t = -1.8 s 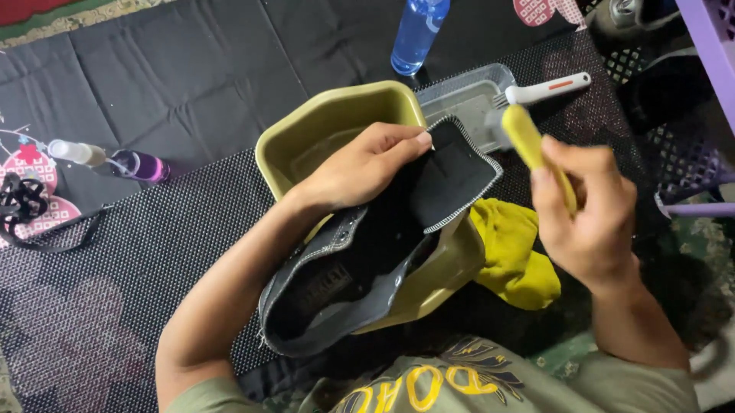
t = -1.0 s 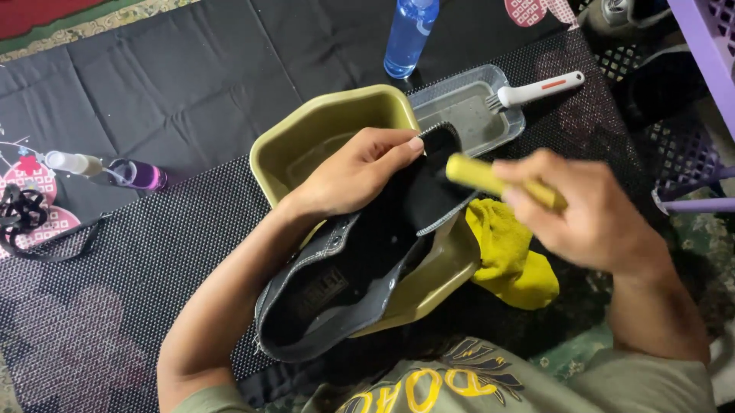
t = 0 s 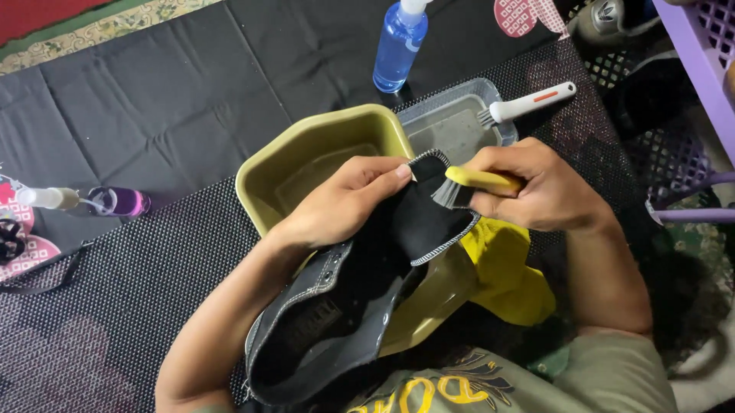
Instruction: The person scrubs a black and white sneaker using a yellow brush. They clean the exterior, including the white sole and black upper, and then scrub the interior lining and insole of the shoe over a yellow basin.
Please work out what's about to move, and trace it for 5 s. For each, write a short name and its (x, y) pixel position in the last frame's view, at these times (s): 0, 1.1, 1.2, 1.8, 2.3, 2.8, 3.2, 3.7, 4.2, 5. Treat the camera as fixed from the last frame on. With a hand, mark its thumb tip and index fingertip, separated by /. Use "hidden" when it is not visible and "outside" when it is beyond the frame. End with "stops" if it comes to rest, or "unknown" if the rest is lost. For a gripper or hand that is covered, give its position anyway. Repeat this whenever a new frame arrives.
yellow scrub brush: (482, 182) (426, 234) (403, 261) (398, 264) (423, 211) (445, 169) (444, 205) (510, 163) (483, 223) (424, 259)
left hand: (413, 168)/(431, 197) (404, 167)/(401, 201) (404, 167)/(408, 203) (399, 166)/(418, 186) (400, 162)/(382, 193) (377, 147)/(432, 188) (399, 176)/(392, 201) (395, 171)/(418, 188) (398, 170)/(391, 202) (396, 171)/(385, 202)
right hand: (466, 198)/(467, 195) (442, 252)/(424, 224) (425, 271)/(401, 246) (422, 271)/(395, 258) (441, 224)/(418, 208) (459, 178)/(446, 158) (459, 209)/(447, 192) (510, 177)/(509, 162) (489, 233)/(482, 213) (441, 268)/(424, 249)

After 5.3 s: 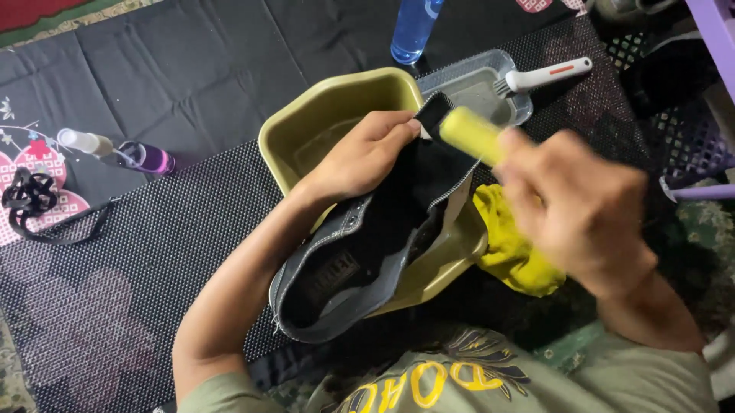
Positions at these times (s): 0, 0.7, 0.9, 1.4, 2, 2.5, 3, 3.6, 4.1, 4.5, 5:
black and white high-top sneaker: (377, 224) (381, 218) (375, 226) (386, 215) (414, 192) (400, 176) (395, 179) (387, 174) (391, 173) (394, 183) (384, 173)
yellow scrub brush: (491, 146) (472, 200) (494, 180) (421, 252) (450, 246) (447, 230) (542, 143) (495, 135) (526, 133) (464, 199) (361, 256)
left hand: (417, 120)/(405, 149) (419, 124)/(406, 146) (410, 173)/(409, 119) (313, 244)/(309, 244) (331, 216)/(335, 175) (322, 198)/(334, 151) (296, 201)/(319, 166) (303, 188)/(315, 168) (312, 177)/(321, 175) (325, 192)/(328, 189) (301, 169)/(307, 182)
right hand: (498, 166)/(494, 142) (485, 215)/(474, 191) (501, 190)/(501, 168) (423, 257)/(407, 253) (451, 251)/(433, 231) (443, 243)/(430, 208) (549, 158)/(548, 137) (489, 138)/(498, 133) (528, 148)/(532, 133) (498, 216)/(473, 188) (382, 276)/(359, 254)

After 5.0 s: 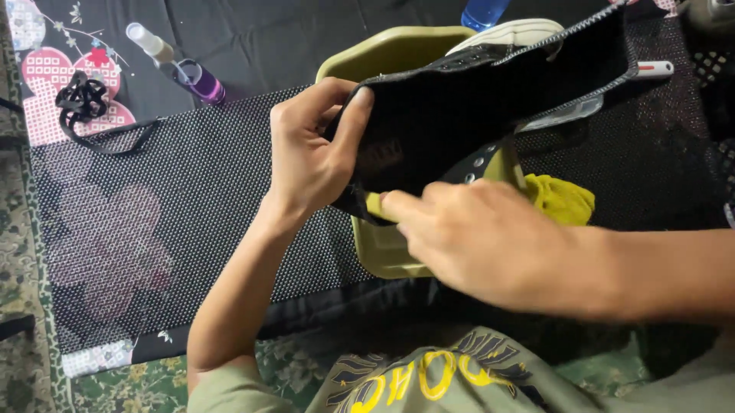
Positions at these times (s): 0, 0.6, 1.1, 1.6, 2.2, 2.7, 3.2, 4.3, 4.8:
black and white high-top sneaker: (454, 115) (450, 105) (460, 105) (372, 78) (242, 145) (268, 161) (427, 140) (432, 168) (430, 169)
yellow scrub brush: (402, 210) (403, 210) (491, 160) (605, 73) (433, 34) (527, 84) (579, 172) (636, 155) (550, 182)
yellow plastic basin: (419, 151) (419, 151) (419, 151) (419, 151) (420, 158) (396, 151) (421, 211) (415, 187) (415, 187)
left hand: (367, 92)/(368, 112) (360, 86)/(359, 120) (357, 83)/(349, 127) (243, 36)/(228, 111) (67, 175)/(105, 254) (100, 198)/(133, 273) (294, 134)/(310, 170) (357, 230)/(373, 239) (421, 224)/(379, 202)
right hand: (422, 234)/(400, 208) (431, 238)/(394, 200) (515, 189)/(491, 152) (577, 92)/(613, 121) (418, 49)/(454, 35) (484, 113)/(526, 139) (527, 187)/(541, 205) (571, 173)/(594, 193) (498, 207)/(514, 191)

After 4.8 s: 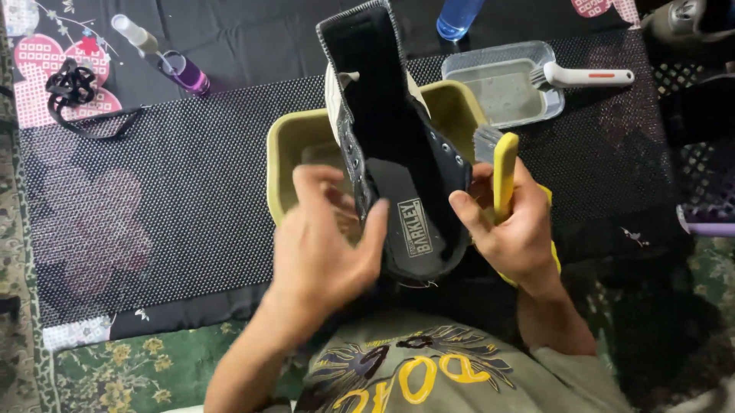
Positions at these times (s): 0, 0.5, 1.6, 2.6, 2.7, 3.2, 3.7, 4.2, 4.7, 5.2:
yellow scrub brush: (503, 174) (524, 98) (558, 124) (368, 158) (369, 189) (370, 168) (387, 170) (414, 196) (436, 228) (434, 178)
left hand: (381, 208)/(345, 187) (335, 184)/(330, 195) (336, 189)/(332, 194) (320, 193)/(324, 205) (319, 192)/(323, 204) (323, 193)/(328, 202) (330, 195)/(329, 198) (365, 179)/(328, 110) (370, 153)/(351, 93) (345, 172)/(347, 97)
right hand: (456, 196)/(472, 182) (519, 118)/(537, 109) (556, 140)/(563, 107) (388, 189)/(362, 152) (395, 223)/(366, 183) (388, 200)/(373, 158) (405, 199)/(393, 166) (445, 230)/(408, 181) (478, 250)/(410, 218) (469, 212)/(414, 180)

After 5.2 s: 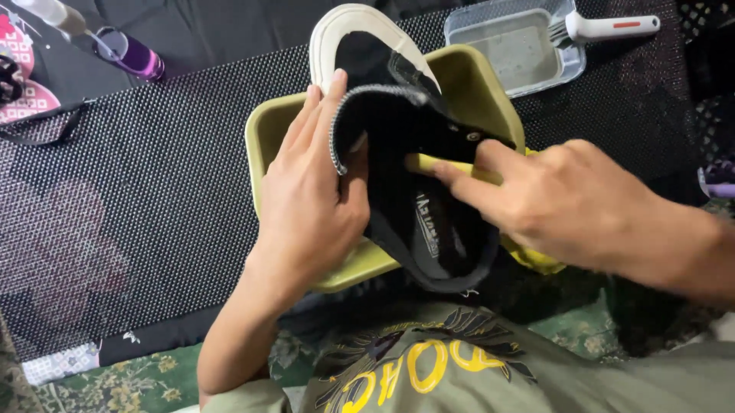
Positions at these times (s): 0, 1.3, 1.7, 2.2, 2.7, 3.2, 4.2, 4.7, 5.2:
yellow scrub brush: (450, 169) (471, 210) (475, 219) (463, 241) (445, 266) (438, 165) hidden hidden hidden
left hand: (346, 172)/(341, 79) (346, 151)/(355, 118) (336, 158)/(358, 128) (344, 170)/(368, 137) (327, 169)/(347, 127) (345, 143)/(347, 115) (369, 89)/(371, 67) (367, 85)/(363, 70) (362, 88)/(370, 76)
right hand: (492, 206)/(427, 173) (511, 220)/(503, 211) (535, 224)/(523, 221) (527, 232)/(490, 233) (481, 265)/(462, 233) (471, 189)/(436, 156) (409, 173)/(401, 181) (410, 167)/(398, 164) (418, 163)/(406, 165)

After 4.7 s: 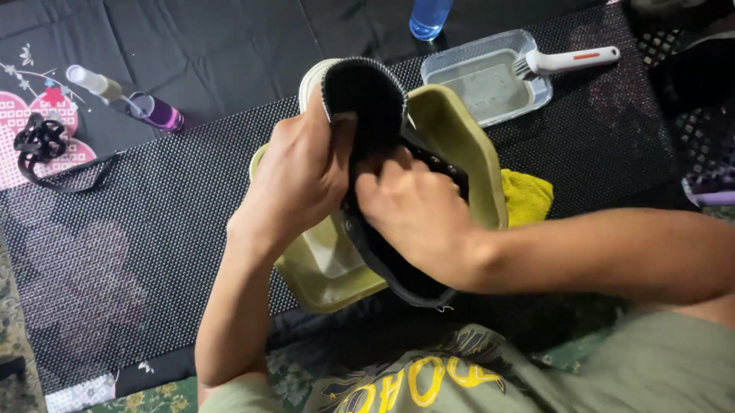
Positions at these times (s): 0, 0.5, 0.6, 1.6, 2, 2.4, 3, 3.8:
yellow scrub brush: hidden hidden hidden hidden (418, 214) (526, 94) (506, 96) (584, 127)
left hand: (347, 120)/(343, 109) (342, 123)/(347, 113) (342, 121)/(349, 107) (344, 122)/(341, 109) (343, 117)/(341, 97) (353, 111)/(351, 72) (349, 105)/(344, 103) (349, 103)/(350, 94)
right hand: (396, 189)/(385, 188) (403, 185)/(392, 188) (387, 186)/(382, 186) (400, 193)/(389, 195) (464, 242)/(427, 205) (536, 121)/(534, 92) (515, 119)/(514, 96) (579, 154)/(588, 118)

